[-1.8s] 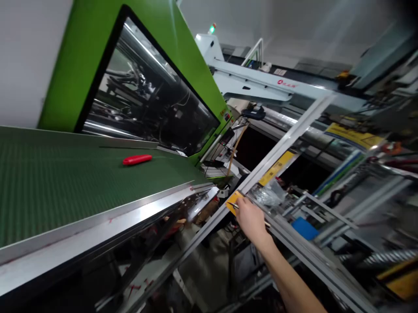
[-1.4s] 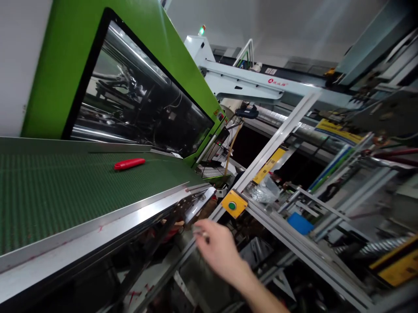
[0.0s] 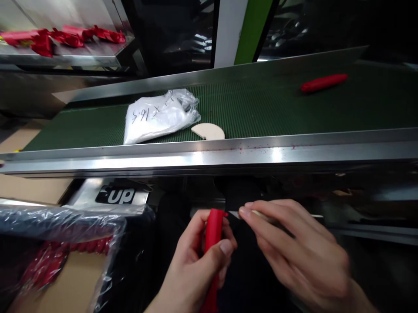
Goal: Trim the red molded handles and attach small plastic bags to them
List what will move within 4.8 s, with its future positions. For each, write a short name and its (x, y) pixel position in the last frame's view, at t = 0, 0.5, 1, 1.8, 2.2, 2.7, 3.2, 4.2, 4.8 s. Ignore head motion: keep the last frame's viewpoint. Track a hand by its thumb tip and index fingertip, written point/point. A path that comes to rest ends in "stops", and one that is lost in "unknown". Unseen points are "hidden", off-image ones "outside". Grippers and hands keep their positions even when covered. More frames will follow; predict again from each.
red molded handle: (212, 256) (206, 262) (209, 265) (210, 271) (217, 275) (226, 288) (209, 256) (267, 105) (267, 105)
red molded handle: (324, 83) (324, 83) (324, 83) (324, 83) (324, 83) (324, 83) (324, 83) (324, 83) outside
craft knife with cream handle: (271, 218) (259, 222) (264, 219) (264, 221) (268, 220) (265, 232) (266, 210) hidden hidden
left hand: (233, 235)/(225, 225) (216, 237)/(225, 228) (217, 245)/(230, 237) (213, 238)/(229, 242) (214, 235)/(233, 245) (214, 248)/(231, 258) (200, 213)/(222, 208) (299, 86)/(292, 69) (360, 27)/outside
right hand: (262, 225)/(244, 213) (254, 235)/(232, 222) (255, 230)/(236, 215) (253, 238)/(235, 228) (260, 238)/(238, 229) (260, 250)/(240, 239) (260, 214)/(253, 202) unknown

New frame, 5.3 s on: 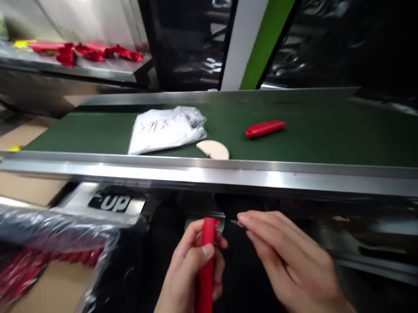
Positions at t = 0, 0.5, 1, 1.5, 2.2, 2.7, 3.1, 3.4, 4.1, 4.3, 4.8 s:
red molded handle: (207, 265) (191, 295) (192, 299) (191, 301) (180, 288) (180, 268) (187, 301) (187, 300) (191, 301) (185, 301) (186, 305)
craft knife with cream handle: (251, 228) (227, 246) (227, 247) (230, 259) (237, 301) outside (241, 252) (241, 250) (256, 232) (250, 253) (243, 259)
left hand: (212, 240)/(217, 231) (188, 255)/(203, 253) (189, 258)/(203, 259) (189, 256)/(203, 256) (182, 244)/(192, 245) (177, 228)/(187, 224) (210, 277)/(201, 259) (209, 280)/(202, 259) (211, 304)/(206, 282) (203, 288)/(204, 273) (204, 299)/(207, 279)
right hand: (259, 239)/(241, 226) (231, 257)/(205, 246) (232, 260)/(207, 247) (229, 269)/(207, 258) outside/(202, 308) outside (236, 259)/(210, 247) (235, 264)/(209, 250) (248, 246)/(228, 231) (247, 263)/(222, 249) (241, 271)/(216, 256)

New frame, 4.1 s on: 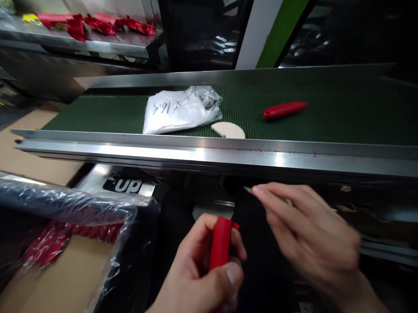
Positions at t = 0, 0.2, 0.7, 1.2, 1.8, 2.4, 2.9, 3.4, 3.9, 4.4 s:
red molded handle: (219, 256) (214, 257) (217, 259) (213, 281) (215, 285) (210, 283) (222, 266) (221, 254) (217, 249) (197, 218)
craft knife with cream handle: (284, 200) (277, 219) (269, 223) (272, 218) (274, 214) (285, 213) (273, 230) (306, 195) (270, 216) (250, 239)
left hand: (245, 256)/(233, 242) (234, 244)/(231, 235) (237, 252)/(236, 238) (210, 238)/(246, 249) (213, 251)/(233, 248) (212, 233)/(251, 243) (229, 228)/(238, 223) (230, 226)/(230, 215) (228, 223)/(227, 214) (185, 188)/(200, 178)
right hand: (272, 214)/(255, 197) (271, 229)/(250, 213) (266, 235)/(243, 220) (268, 237)/(245, 229) (267, 236)/(242, 233) (281, 226)/(267, 210) (238, 220)/(235, 227) (274, 185)/(274, 176) (238, 206)/(230, 206) (249, 244)/(223, 235)

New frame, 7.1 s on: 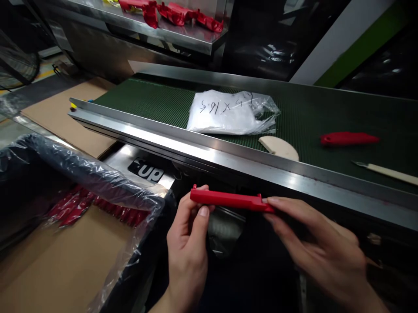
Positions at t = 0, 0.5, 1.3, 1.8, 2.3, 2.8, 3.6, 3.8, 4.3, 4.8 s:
red molded handle: (231, 201) (242, 203) (210, 215) (207, 216) (204, 217) (222, 218) (224, 227) (238, 233) (237, 220) (287, 229)
small clear plastic bag: hidden hidden hidden hidden (257, 111) (286, 180) (251, 230) (284, 228) (268, 221) (247, 234)
left hand: (205, 206)/(206, 193) (209, 207)/(213, 198) (209, 197)/(202, 186) unknown
right hand: (275, 220)/(273, 202) (277, 212)/(270, 201) (239, 253)/(229, 242) unknown

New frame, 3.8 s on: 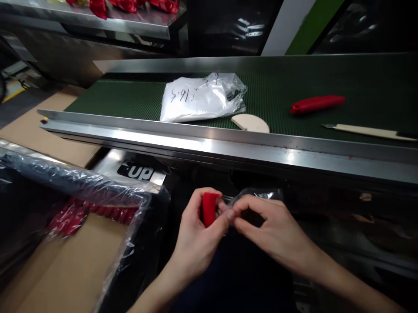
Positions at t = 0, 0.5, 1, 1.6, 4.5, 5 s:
red molded handle: (317, 104) (317, 104) (317, 104) (317, 104) (321, 137) (264, 192)
red molded handle: (210, 210) (211, 200) (254, 199) (236, 202) hidden hidden
small clear plastic bag: (251, 198) (238, 195) (226, 212) (226, 203) hidden hidden
left hand: (234, 209)/(220, 198) (222, 201)/(213, 180) (216, 190)/(211, 191) (221, 203)/(224, 203) unknown
right hand: (231, 214)/(232, 221) (237, 207)/(232, 192) (288, 222)/(284, 207) (263, 231)/(249, 223) (396, 156)/(395, 140) (301, 204)/(301, 199)

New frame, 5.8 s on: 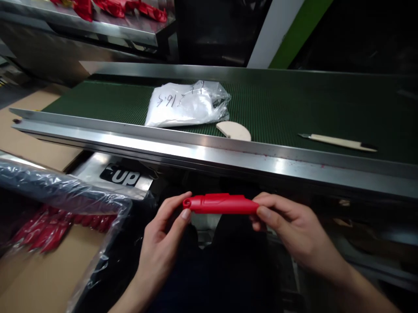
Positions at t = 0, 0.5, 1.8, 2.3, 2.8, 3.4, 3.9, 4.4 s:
red molded handle: (222, 204) (192, 218) hidden hidden hidden (193, 219) (212, 234) (215, 219)
small clear plastic bag: hidden hidden hidden (203, 100) (214, 153) (223, 208) (232, 222) (230, 216)
left hand: (188, 209)/(189, 195) (150, 203)/(153, 182) unknown
right hand: (259, 212)/(248, 213) (224, 204)/(216, 211) (195, 115)/(201, 116) (213, 93)/(214, 91) (235, 150)/(227, 161) (234, 206)/(231, 207) (231, 223)/(235, 232) (236, 228)/(235, 220)

